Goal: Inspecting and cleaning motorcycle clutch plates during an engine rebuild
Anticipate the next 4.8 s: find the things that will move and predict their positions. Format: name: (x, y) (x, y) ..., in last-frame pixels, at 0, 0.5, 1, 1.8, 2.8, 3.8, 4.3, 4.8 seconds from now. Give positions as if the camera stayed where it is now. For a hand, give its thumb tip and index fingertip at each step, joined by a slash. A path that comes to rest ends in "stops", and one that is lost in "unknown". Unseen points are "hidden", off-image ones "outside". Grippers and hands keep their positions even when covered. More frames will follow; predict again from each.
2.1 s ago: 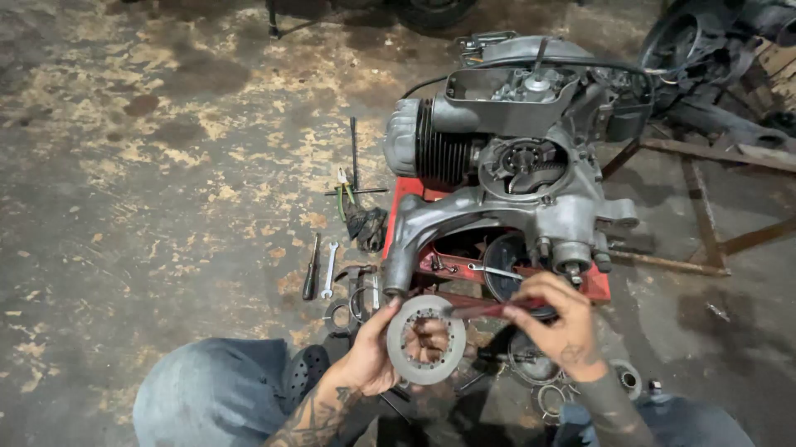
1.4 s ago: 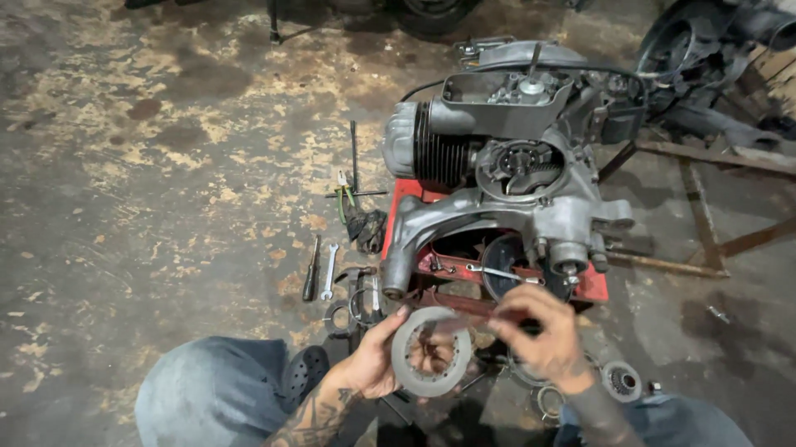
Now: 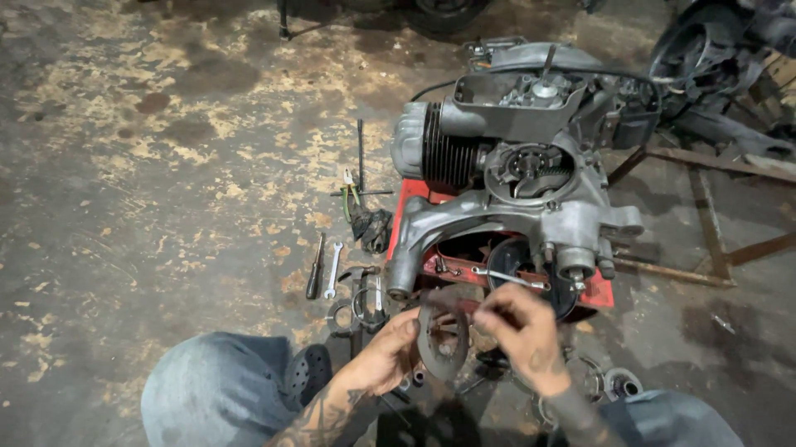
gray steel clutch plate: (442, 338) (405, 293) (401, 295) (404, 293) (418, 299) (410, 291) (420, 299) (429, 325)
red toothbrush: (470, 305) (441, 324) (444, 323) (449, 327) (454, 330) (456, 328) (468, 334) (495, 325)
left hand: (411, 326)/(453, 318) (426, 328)/(379, 254) (426, 327)/(373, 255) (429, 328)/(379, 257) (446, 340)/(394, 263) (434, 328)/(394, 256) (390, 304)/(415, 273) (391, 309)/(433, 302)
right hand: (478, 321)/(482, 316) (462, 345)/(462, 340) (465, 345)/(461, 340) (469, 350)/(466, 347) (472, 352)/(470, 352) (477, 350)/(476, 349) (477, 345)/(482, 341) (510, 328)/(516, 320)

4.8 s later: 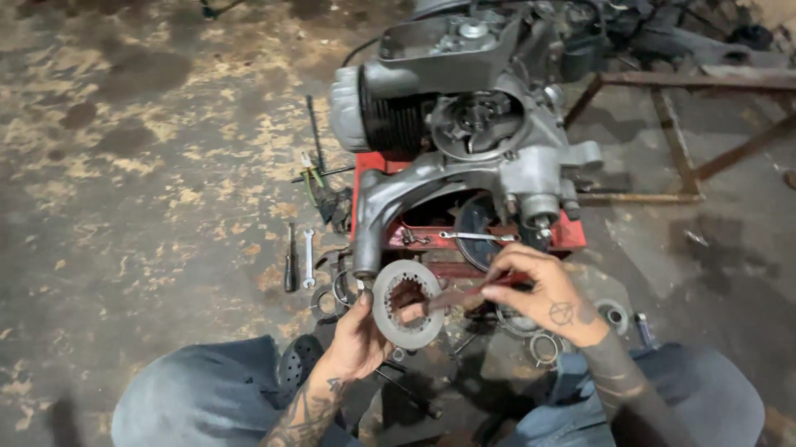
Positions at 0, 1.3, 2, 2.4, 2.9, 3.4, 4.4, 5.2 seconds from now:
gray steel clutch plate: (408, 304) (472, 365) (474, 344) (454, 308) (429, 257) (396, 235) (349, 231) (304, 232)
red toothbrush: (473, 293) (566, 339) (527, 311) (502, 282) (451, 262) (415, 239) (379, 233) (408, 254)
left hand: (366, 296)/(410, 280) (453, 319)/(502, 371) (451, 304)/(496, 339) (421, 279)/(471, 287) (397, 257)/(426, 241) (375, 251)/(388, 206) (340, 242)/(335, 204) (338, 247)/(272, 202)
right hand: (488, 294)/(492, 285) (573, 345)/(582, 334) (539, 319)/(546, 303) (504, 283)/(511, 276) (464, 270)/(465, 263) (435, 256)/(437, 252) (390, 242)/(393, 239) (420, 259)/(421, 264)

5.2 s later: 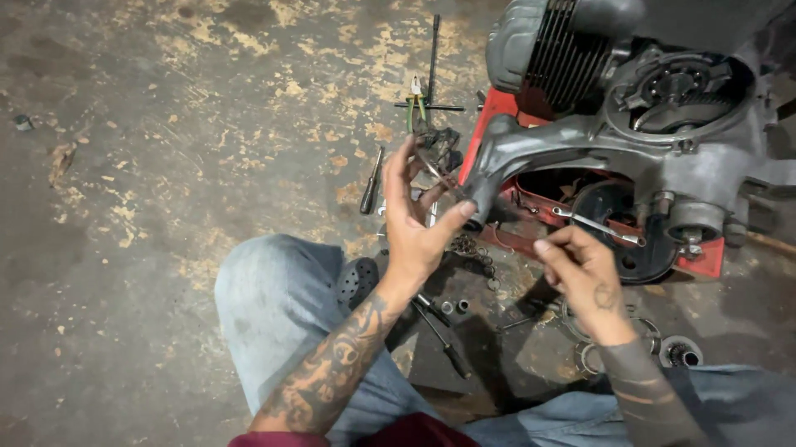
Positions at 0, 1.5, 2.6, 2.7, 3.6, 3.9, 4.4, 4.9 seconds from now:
gray steel clutch plate: (442, 179) (495, 219) (530, 240) (530, 238) (514, 231) (491, 232) (499, 258) (507, 278)
red toothbrush: (527, 233) (546, 253) (541, 279) (539, 277) (545, 260) (545, 259) (573, 259) (557, 259)
left hand: (478, 208)/(413, 136) (498, 255)/(472, 172) (561, 293)/(515, 192) (556, 287)/(510, 187) (523, 277)/(493, 181) (466, 244)/(478, 182) (451, 234)/(502, 227) (470, 238)/(528, 246)
right hand: (541, 244)/(539, 248) (560, 267)/(559, 259) (554, 294)/(546, 300) (553, 294)/(546, 296) (560, 277)/(556, 269) (553, 277)/(557, 268) (590, 266)/(601, 256) (559, 268)/(569, 260)

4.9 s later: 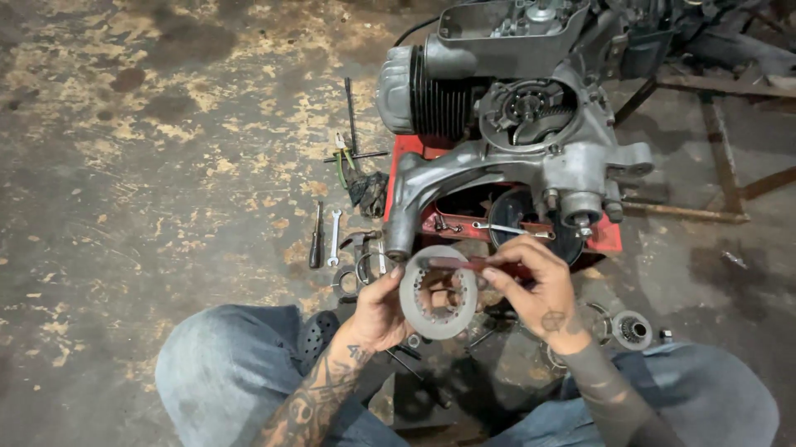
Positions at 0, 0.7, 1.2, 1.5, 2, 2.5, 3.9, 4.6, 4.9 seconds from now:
gray steel clutch plate: (438, 292) (441, 298) (438, 289) (432, 276) (400, 253) (407, 251) (439, 280) (418, 263) (417, 263)
red toothbrush: (479, 266) (462, 273) (458, 276) (446, 287) (447, 287) (462, 292) (464, 289) (465, 276) (480, 269)
left hand: (397, 263)/(452, 259) (407, 280)/(445, 271) (395, 268)/(438, 268) (394, 260)/(431, 259) (379, 265)/(386, 220) (360, 247)/(401, 229) (413, 255)/(446, 244) (405, 301)/(413, 213) (388, 288)/(416, 220)
right hand: (481, 273)/(488, 265) (464, 280)/(472, 269) (462, 281)/(471, 272) (449, 294)/(456, 281) (453, 295)/(454, 287) (470, 296)/(475, 284) (457, 299)/(464, 291) (480, 294)/(474, 289) (492, 280)/(492, 273)

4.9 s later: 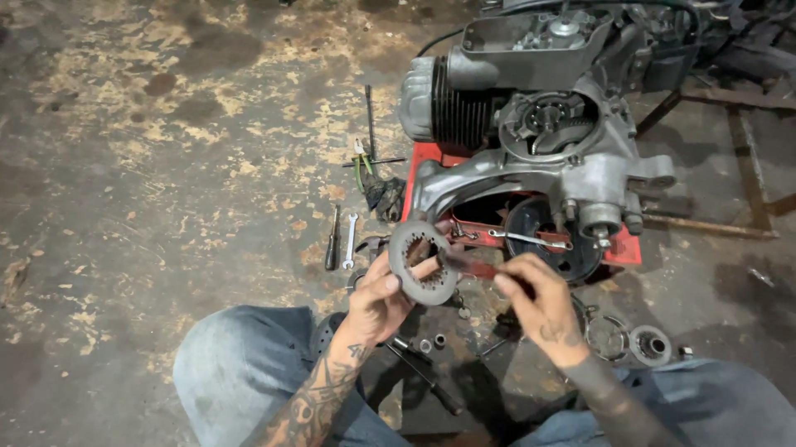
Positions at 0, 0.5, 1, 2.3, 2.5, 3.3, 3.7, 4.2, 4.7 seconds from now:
gray steel clutch plate: (423, 262) (425, 266) (425, 262) (370, 325) (440, 335) (491, 296) (488, 304) (486, 325) (485, 341)
red toothbrush: (485, 269) (490, 286) (507, 271) (509, 274) (499, 323) (532, 349) (538, 330) (528, 362) (540, 338)
left hand: (394, 285)/(423, 220) (382, 265)/(417, 246) (388, 259)/(424, 241) (331, 301)/(361, 314) (401, 302)/(444, 308) (490, 337)/(468, 258) (469, 328)/(471, 271) (449, 320)/(486, 293) (445, 317)/(490, 321)
right hand: (497, 281)/(497, 274) (499, 292)/(502, 289) (520, 273)/(517, 272) (524, 282)/(524, 269) (517, 327)/(518, 318) (545, 365)/(543, 358) (549, 345)/(550, 336) (542, 364)/(543, 351) (558, 344)/(557, 334)

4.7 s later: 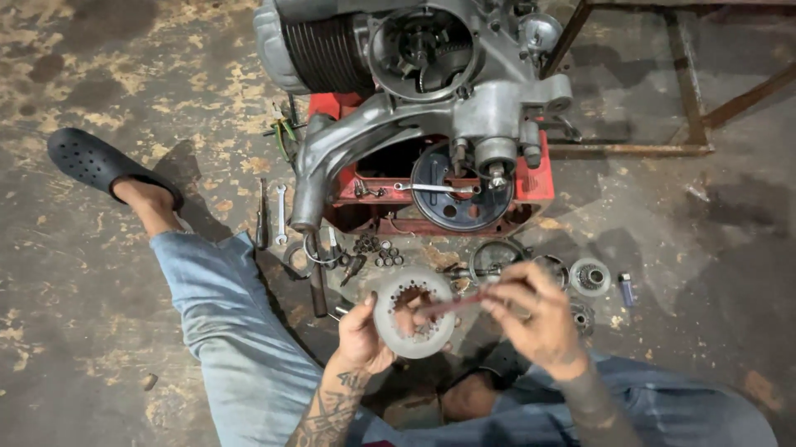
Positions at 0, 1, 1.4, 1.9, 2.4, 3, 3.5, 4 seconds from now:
gray steel clutch plate: (414, 312) (420, 298) (402, 295) (390, 292) (406, 314) (429, 330) (437, 298) (385, 290)
red toothbrush: (466, 300) (458, 295) (450, 307) (448, 321) (465, 317) (486, 280) (469, 291) (442, 321)
left hand: (369, 294)/(419, 289) (393, 313)/(414, 271) (403, 339)/(380, 251) (365, 325)/(373, 250) (361, 315)/(405, 287) (384, 311)/(430, 303) (416, 314)/(437, 265) (394, 335)/(354, 250)
right hand: (484, 304)/(484, 293) (474, 302)/(475, 294) (462, 317)/(463, 309) (464, 326)/(464, 316) (483, 316)/(482, 304) (498, 287)/(500, 273) (480, 299)/(479, 291) (452, 329)/(455, 331)

